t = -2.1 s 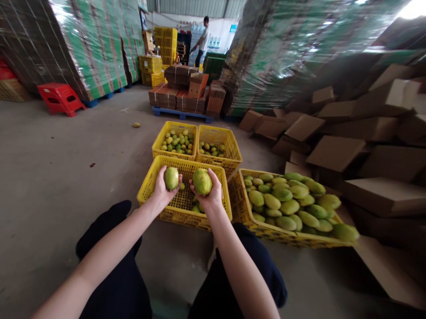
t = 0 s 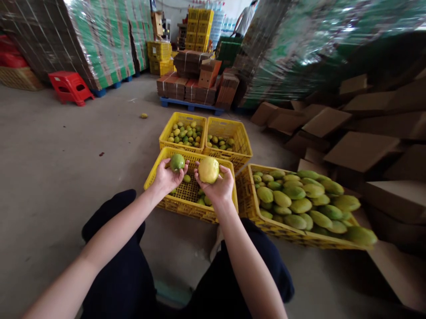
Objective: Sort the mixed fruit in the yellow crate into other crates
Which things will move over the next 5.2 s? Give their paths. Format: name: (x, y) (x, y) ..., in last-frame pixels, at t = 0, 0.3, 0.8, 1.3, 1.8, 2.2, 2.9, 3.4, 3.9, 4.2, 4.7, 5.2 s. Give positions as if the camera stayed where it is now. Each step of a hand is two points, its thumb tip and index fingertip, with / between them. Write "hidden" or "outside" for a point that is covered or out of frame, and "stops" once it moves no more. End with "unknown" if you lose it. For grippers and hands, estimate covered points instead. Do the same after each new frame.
small green lemon: (177, 163) (181, 163) (185, 165) (187, 169) (186, 169) (190, 167) (195, 176) (193, 172) (189, 169) (185, 168) (182, 166) (174, 161)
smooth yellow lemon: (209, 169) (206, 168) (206, 170) (203, 172) (200, 175) (209, 167) (214, 167) (211, 168) (207, 169) (203, 170) stops
left hand: (172, 159)/(184, 157) (176, 158)/(191, 161) (182, 156)/(192, 163) (185, 157)/(193, 175) (192, 164)/(186, 167) (196, 179)/(193, 160) (201, 190)/(205, 169) (197, 186)/(198, 164) (193, 176)/(191, 159) (189, 171)/(187, 158) (187, 169)/(186, 156) (169, 153)/(180, 149)
right hand: (217, 165)/(206, 159) (212, 164)/(203, 162) (212, 162)/(195, 168) (209, 163)/(195, 172) (201, 165)/(196, 173) (198, 174)/(210, 162) (211, 177)/(214, 159) (209, 179)/(210, 159) (208, 179)/(204, 160) (200, 177)/(200, 160) (191, 179)/(201, 160) (211, 161)/(203, 164)

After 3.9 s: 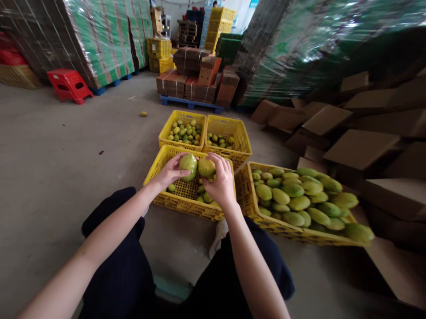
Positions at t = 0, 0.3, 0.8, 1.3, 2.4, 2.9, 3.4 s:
small green lemon: (188, 167) (185, 166) (182, 164) (173, 159) (189, 124) hidden hidden
smooth yellow lemon: (206, 167) (203, 168) (202, 169) (203, 169) (225, 180) (223, 164) (222, 150)
left hand: (192, 173)/(191, 157) (188, 169)/(187, 156) (186, 167)/(185, 154) (168, 151)/(179, 146) (178, 130)/(182, 139) (164, 201)/(158, 203) (162, 198)/(159, 201)
right hand: (208, 177)/(203, 157) (199, 175)/(199, 157) (191, 177)/(200, 157) (210, 158)/(202, 161) (233, 171)/(224, 169) unknown

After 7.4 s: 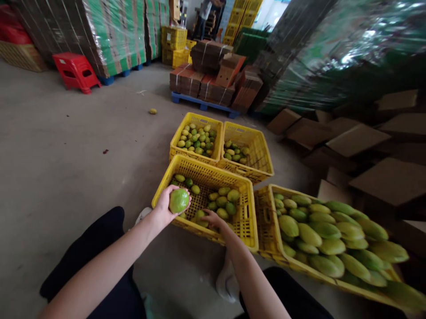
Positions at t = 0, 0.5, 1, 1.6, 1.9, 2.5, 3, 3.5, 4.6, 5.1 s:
round green lemon: (179, 200) (176, 192) (204, 217) (221, 221) (224, 225) (220, 223) (207, 198) (203, 200) (203, 203) (205, 211)
bumpy yellow-green lemon: (201, 218) (244, 174) (252, 245) (246, 234) (250, 241) (241, 239) (230, 212) (224, 211) (241, 222) (238, 225)
left hand: (179, 188)/(184, 187) (177, 180)/(180, 176) (207, 194)/(209, 202) (223, 198)/(230, 210) (225, 206)/(235, 208) (222, 201)/(230, 198) (200, 188)/(206, 187) (197, 190)/(204, 188) (205, 184)/(211, 183) (208, 186)/(210, 192)
right hand: (199, 212)/(201, 210) (266, 164)/(231, 161) (271, 225)/(243, 224) (266, 223)/(240, 218) (271, 230)/(243, 224) (260, 224)/(235, 220) (236, 203)/(221, 202) (231, 204)/(216, 206) (228, 236)/(246, 210) (226, 237)/(242, 212)

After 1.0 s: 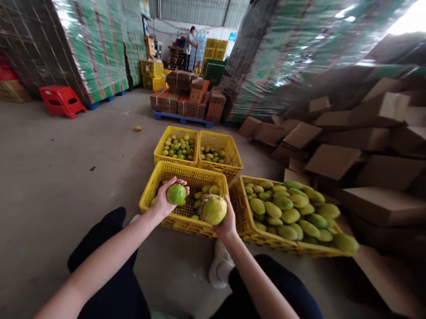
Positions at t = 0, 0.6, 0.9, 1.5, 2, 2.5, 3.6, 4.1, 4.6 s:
round green lemon: (176, 194) (186, 191) (188, 192) (185, 192) (182, 186) (180, 189) (175, 183) (176, 188) (176, 188)
bumpy yellow-green lemon: (214, 210) (205, 198) (206, 201) (202, 202) (199, 192) stops
left hand: (178, 178)/(179, 182) (187, 176)/(191, 182) (187, 180)/(194, 179) (184, 176)/(190, 175) (176, 179)/(181, 177) (175, 182)/(181, 180) (174, 169)/(178, 168) (176, 170)/(177, 173) (172, 174)/(174, 176)
right hand: (223, 191)/(208, 198) (215, 187)/(201, 189) (217, 190)/(202, 192) (212, 189)/(198, 192) (203, 185)/(192, 186) (202, 188)/(189, 190) (191, 200)/(203, 182) (190, 201)/(200, 183) (191, 192)/(199, 186)

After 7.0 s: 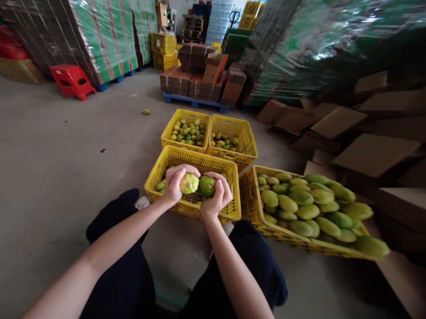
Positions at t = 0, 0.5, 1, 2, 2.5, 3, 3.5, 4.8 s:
round green lemon: (207, 186) (204, 186) (202, 188) (204, 186) (201, 189) (208, 196) (208, 197) (213, 189)
left hand: (186, 166)/(199, 177) (183, 165)/(197, 176) (183, 168)/(195, 179) (182, 166)/(193, 176) (183, 170)/(193, 182) (189, 174)/(199, 188) (190, 175)/(198, 183) (189, 167)/(195, 169)
right hand: (219, 180)/(206, 177) (217, 181)/(205, 177) (214, 184)/(202, 179) (217, 180)/(201, 176) (206, 177)/(201, 180) (221, 187)/(205, 187) (210, 184)/(211, 188) (216, 182)/(214, 183)

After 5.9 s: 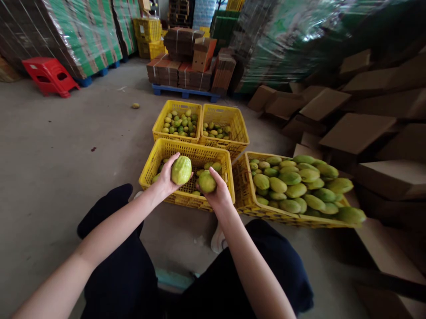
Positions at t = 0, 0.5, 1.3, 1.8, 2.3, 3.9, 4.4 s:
round green lemon: (207, 182) (208, 182) (217, 186) (213, 184) (195, 180) (177, 168) (170, 163)
bumpy yellow-green lemon: (181, 170) (186, 171) (181, 174) (185, 171) (177, 165) hidden (184, 157)
left hand: (179, 153)/(183, 158) (180, 159)/(189, 156) (180, 158)/(182, 162) (179, 156)/(192, 158) (169, 155)/(177, 153) (176, 159)/(179, 161) (168, 155)/(172, 153)
right hand: (208, 166)/(209, 171) (211, 168)/(208, 171) (222, 175)/(222, 177) (219, 173)/(214, 172) (194, 176)/(198, 174) (180, 169)/(181, 158) (174, 173)/(181, 153)

